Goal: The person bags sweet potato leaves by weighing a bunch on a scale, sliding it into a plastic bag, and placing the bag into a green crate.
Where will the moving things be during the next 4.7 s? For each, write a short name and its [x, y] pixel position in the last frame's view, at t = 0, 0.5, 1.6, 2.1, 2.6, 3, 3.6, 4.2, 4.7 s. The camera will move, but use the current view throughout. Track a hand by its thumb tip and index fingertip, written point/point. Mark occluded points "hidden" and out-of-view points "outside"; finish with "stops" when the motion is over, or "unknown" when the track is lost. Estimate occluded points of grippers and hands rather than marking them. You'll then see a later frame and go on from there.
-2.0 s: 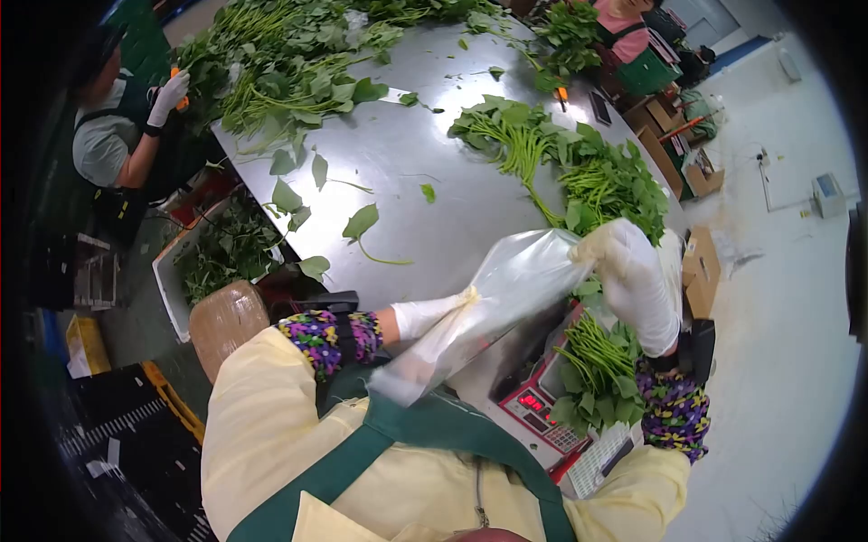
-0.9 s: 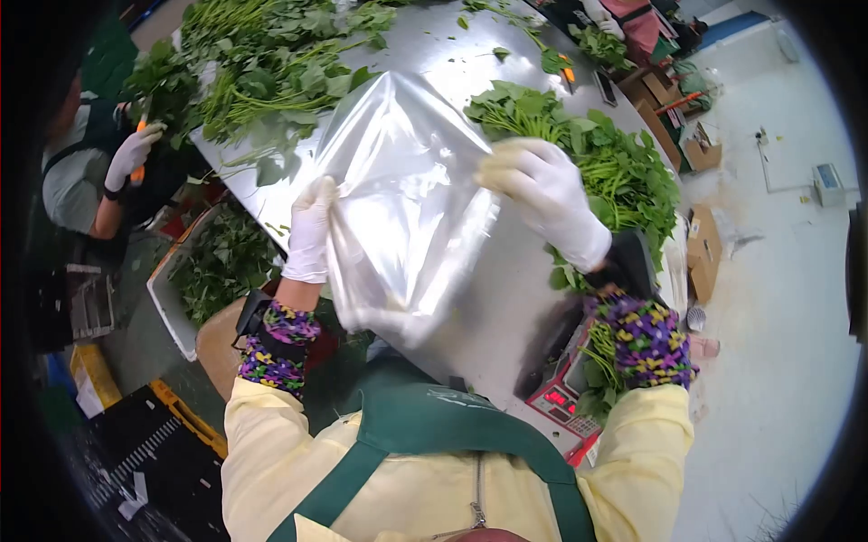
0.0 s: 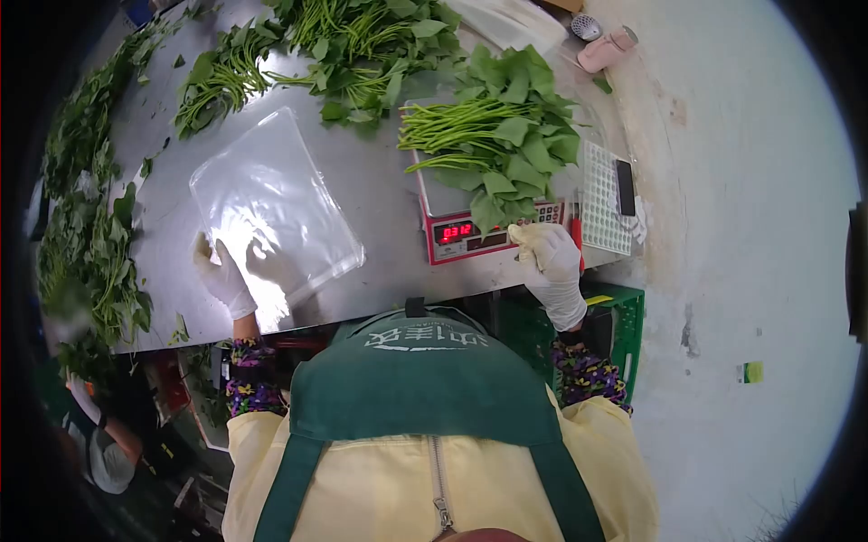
small handful of sweet potato leaves: hidden hidden [201, 101] [203, 101] [195, 35] [447, 158] [512, 142] hidden hidden
left hand: [219, 239]/[202, 234] [274, 194]/[275, 190] [230, 90]/[224, 102] [224, 89]/[224, 104] [209, 56]/[207, 61] [398, 193]/[401, 164] [462, 116]/[460, 84] [372, 151]/[361, 119] [471, 191]/[477, 163]
right hand: [521, 244]/[514, 232] [498, 255]/[492, 241] [427, 221]/[414, 203] [432, 227]/[421, 208] [417, 190]/[399, 167] [435, 179]/[403, 107] [489, 122]/[486, 77] [490, 116]/[488, 42] [511, 109]/[503, 70]

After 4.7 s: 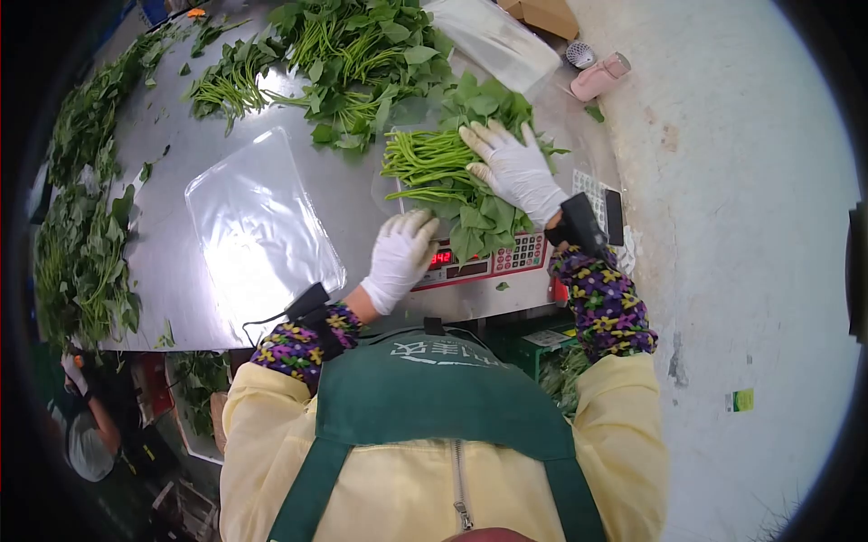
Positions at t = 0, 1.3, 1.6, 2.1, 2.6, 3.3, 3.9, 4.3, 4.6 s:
bunch of sweet potato leaves: [468, 165] [498, 184] [496, 171] [517, 161] [521, 162] [496, 147] [435, 205] [345, 317] [338, 321]
left hand: [429, 243]/[434, 218] [483, 197]/[484, 182] [494, 183]/[492, 165] [521, 167]/[519, 160] [520, 165]/[509, 154] [516, 175]/[515, 159] [268, 291]/[261, 288] [283, 278]/[280, 277] [283, 269]/[279, 270]
right hand: [471, 165]/[467, 124] [491, 122]/[482, 92] [489, 130]/[490, 128] [514, 124]/[517, 124] [540, 145]/[529, 132] [533, 187]/[536, 137] [474, 252]/[478, 187] [375, 360]/[381, 306] [366, 367]/[377, 315]

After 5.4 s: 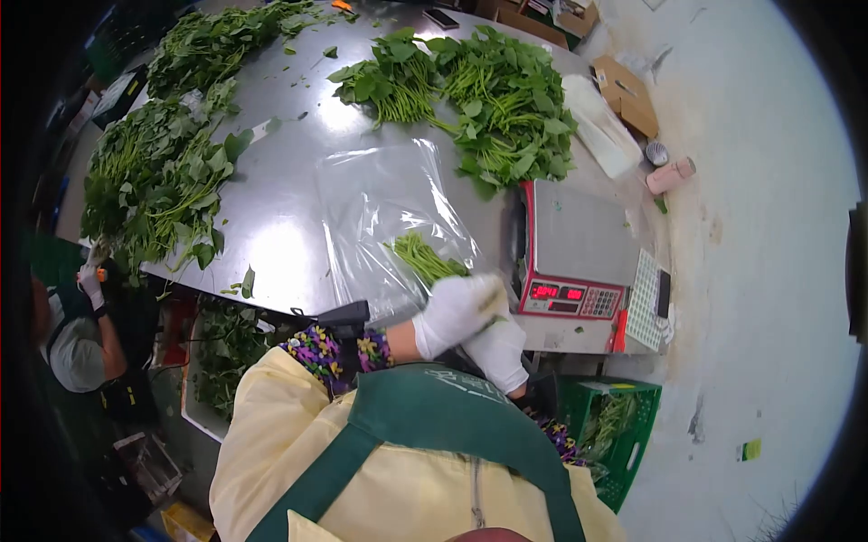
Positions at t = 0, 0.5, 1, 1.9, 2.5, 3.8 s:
clear plastic bag: [404, 233] [456, 218] [470, 226] [539, 177] [572, 158] [544, 206]
bunch of sweet potato leaves: [441, 271] [470, 238] [502, 218] [537, 171] [562, 162] [542, 210]
left hand: [503, 302]/[495, 299] [396, 253]/[415, 260] [467, 255]/[519, 275] [519, 142]/[514, 131] [471, 209]/[466, 159] [503, 82]/[516, 101]
right hand: [460, 324]/[482, 297] [474, 283]/[512, 246] [518, 288]/[528, 240] [644, 158]/[641, 158] [824, 159]/[809, 143] [651, 213]/[649, 217]

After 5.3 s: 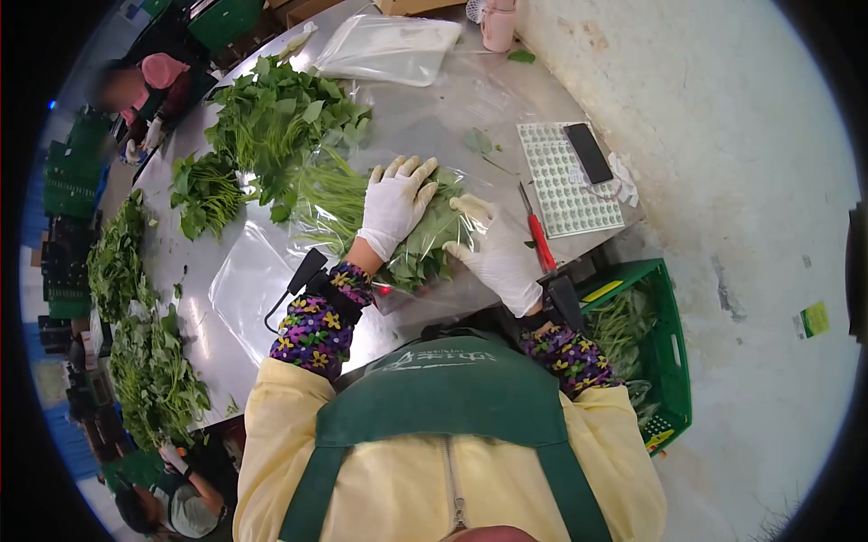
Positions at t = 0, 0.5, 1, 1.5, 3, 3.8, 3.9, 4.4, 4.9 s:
clear plastic bag: [387, 221] [372, 221] [370, 220] [370, 218] [321, 231] [215, 199] [211, 168] [364, 219] [380, 211]
bunch of sweet potato leaves: [384, 221] [370, 222] [368, 220] [367, 218] [319, 236] [216, 203] [209, 164] [363, 215] [377, 199]
right hand: [459, 237]/[458, 204] [444, 232]/[438, 212] [442, 229]/[433, 222] [448, 232]/[442, 230] [398, 286]/[396, 283] outside outside [380, 234]/[376, 202] [381, 233]/[377, 196]

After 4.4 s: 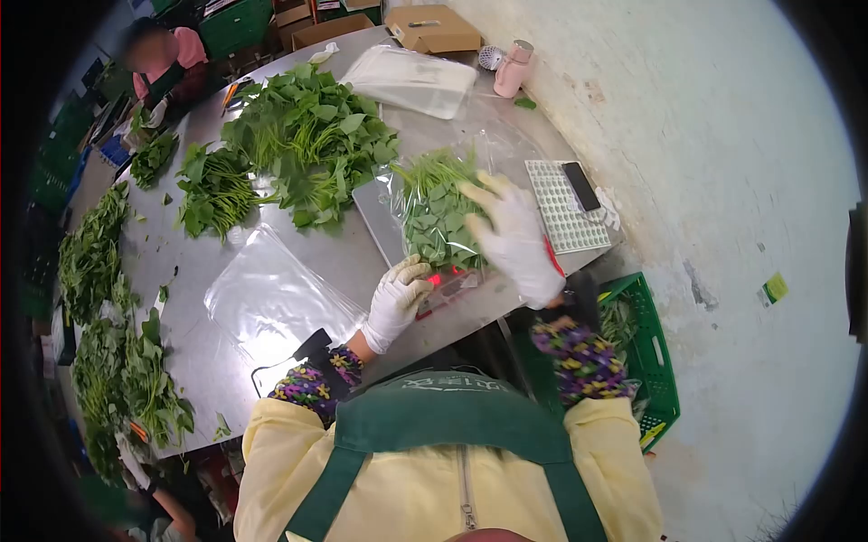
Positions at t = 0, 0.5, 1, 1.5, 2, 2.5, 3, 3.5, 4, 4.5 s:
clear plastic bag: [441, 214] [445, 212] [450, 216] [446, 217] [444, 221] [453, 214] [454, 217] [471, 205] stops
bunch of sweet potato leaves: [441, 210] [444, 202] [450, 206] [445, 207] [445, 211] [452, 206] [456, 208] [471, 200] stops
left hand: [425, 294]/[427, 287] [418, 288]/[420, 297] [415, 295]/[422, 297] [406, 291]/[422, 289] [384, 284]/[393, 282] [433, 281]/[461, 251] [481, 280]/[515, 238] [504, 248]/[523, 236] [509, 232]/[522, 223] [508, 232]/[519, 223]
right hand: [471, 221]/[471, 194] [449, 230]/[449, 197] [441, 301]/[442, 298] [409, 310]/[411, 301] [535, 422]/[533, 417] [550, 277]/[541, 258] [476, 316]/[477, 287] [477, 287]/[494, 252] [480, 276]/[496, 242] [482, 265]/[499, 240]

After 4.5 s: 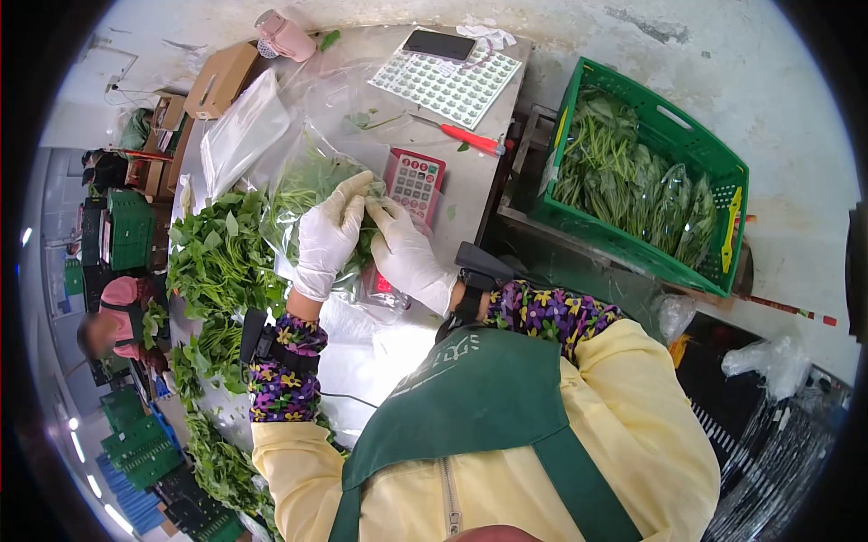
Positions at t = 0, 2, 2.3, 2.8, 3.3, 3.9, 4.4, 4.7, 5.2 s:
clear plastic bag: [319, 210] [324, 223] [324, 236] [319, 237] [319, 219] [309, 217] [279, 173] [273, 119] [388, 202]
bunch of sweet potato leaves: [315, 210] [317, 220] [316, 230] [312, 231] [319, 219] [311, 219] [279, 173] [277, 117] [397, 201]
left hand: [357, 200]/[363, 175] [380, 258]/[376, 216] [310, 315]/[325, 288] [343, 325]/[339, 315] [290, 288]/[294, 285] [297, 274]/[278, 275] [324, 252]/[297, 241] [331, 239]/[303, 225] [277, 290]/[326, 249]
right hand: [379, 239]/[371, 202] [578, 272]/[564, 256] [460, 197]/[406, 203] [431, 238]/[415, 243] [370, 182]/[376, 189] [380, 150]/[372, 113] [279, 171]/[280, 148] [283, 47]/[277, 58] [424, 101]/[413, 116]

